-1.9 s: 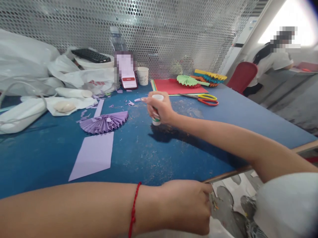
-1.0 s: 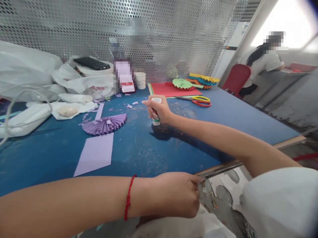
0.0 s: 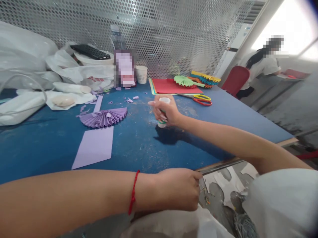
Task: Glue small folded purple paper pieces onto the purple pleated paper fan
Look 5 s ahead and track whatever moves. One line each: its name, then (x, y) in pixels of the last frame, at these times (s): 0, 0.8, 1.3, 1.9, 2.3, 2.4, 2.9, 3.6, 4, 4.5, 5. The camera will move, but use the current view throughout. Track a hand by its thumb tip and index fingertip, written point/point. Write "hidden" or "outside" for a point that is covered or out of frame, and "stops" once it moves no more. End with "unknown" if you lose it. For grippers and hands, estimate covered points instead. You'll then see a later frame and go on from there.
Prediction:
green and white glue stick: (163, 113) (156, 111) (168, 117) (168, 113) (197, 99) (184, 102) (169, 95) (172, 104) (173, 104) (183, 94) (183, 92)
white tissue: (71, 99) (71, 99) (71, 99) (71, 99) (71, 99) (71, 99) (71, 99) (71, 99) (71, 99) (78, 98) (84, 97)
left hand: (187, 192)/(179, 198) (187, 195)/(182, 198) (188, 195)/(183, 200) (192, 214)/(192, 211) (206, 114)/(189, 113) (196, 108)/(180, 113) (174, 88)/(157, 92) (188, 105)/(167, 102) (174, 90)/(159, 86) unknown
right hand: (149, 99)/(162, 108) (140, 96)/(154, 105) (152, 105)/(166, 112) (158, 92)/(168, 104) (230, 58)/(209, 78) (212, 65)/(196, 86) (178, 106)/(178, 97) (183, 104)/(169, 112) (171, 109)/(165, 109) (176, 104)/(182, 102) (146, 102)/(148, 94)

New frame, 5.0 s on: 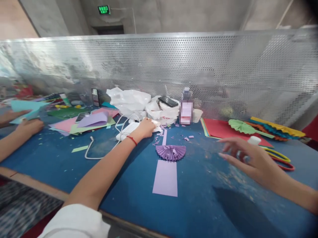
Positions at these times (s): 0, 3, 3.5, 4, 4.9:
green and white glue stick: (251, 146) (251, 146) (250, 144) (248, 142) (219, 146)
left hand: (157, 130)/(156, 125) (134, 203)/(184, 162) outside outside outside

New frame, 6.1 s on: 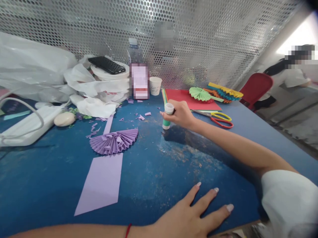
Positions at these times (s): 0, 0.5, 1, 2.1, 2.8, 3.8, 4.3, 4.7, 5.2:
green and white glue stick: (167, 116) (168, 125) (168, 130) (167, 122) (174, 145) (188, 144) (195, 148) (188, 144) (195, 155)
left hand: outside/(237, 236) outside/(237, 236) outside outside outside outside outside outside outside
right hand: (159, 119)/(169, 119) (161, 120)/(171, 119) (163, 120)/(173, 119) (160, 122)/(171, 122) (166, 143)/(176, 141) (177, 143)/(186, 141) (185, 145)/(193, 144) (177, 144)/(187, 143) (185, 145)/(194, 145)

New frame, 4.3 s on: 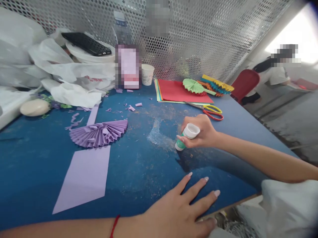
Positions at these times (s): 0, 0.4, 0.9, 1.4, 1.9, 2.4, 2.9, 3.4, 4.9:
green and white glue stick: (186, 137) (178, 133) (183, 144) (185, 144) (181, 139) (181, 139) (151, 125) (168, 138) (167, 138)
right hand: (176, 136)/(185, 134) (168, 134)/(178, 134) (176, 136)/(185, 135) (178, 135)/(186, 134) (174, 134)/(181, 133) (172, 137)/(182, 137) (142, 126)/(154, 122) (157, 140)/(168, 137) (158, 141)/(168, 136)

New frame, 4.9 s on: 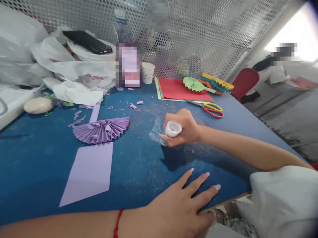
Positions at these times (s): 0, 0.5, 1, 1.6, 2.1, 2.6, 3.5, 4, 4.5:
green and white glue stick: (169, 134) (155, 118) (161, 107) (164, 104) (192, 95) (191, 127) (190, 108) (186, 128) (186, 120)
left hand: (207, 223)/(215, 214) (207, 222)/(214, 215) (208, 223)/(214, 215) (208, 221)/(214, 214) (207, 220)/(215, 213) (208, 220)/(221, 212) (203, 210)/(218, 197) unknown
right hand: (160, 136)/(170, 133) (148, 119)/(159, 117) (152, 106)/(163, 106) (158, 103)/(168, 104) (184, 91)/(195, 95) (183, 126)/(195, 126) (182, 115)/(192, 116) (180, 119)/(189, 118) (180, 117)/(190, 117)

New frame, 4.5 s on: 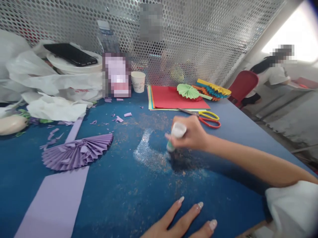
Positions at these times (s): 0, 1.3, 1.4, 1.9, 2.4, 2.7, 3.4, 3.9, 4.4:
green and white glue stick: (175, 137) (150, 117) (157, 119) (150, 116) (157, 118) (169, 124) (150, 140) (153, 128) (164, 121)
right hand: (167, 133)/(180, 132) (144, 115)/(155, 113) (151, 117)/(162, 115) (144, 115)/(154, 113) (149, 118)/(161, 116) (159, 123)/(170, 121) (144, 129)/(156, 127) (144, 128)/(157, 126) (153, 127)/(166, 127)

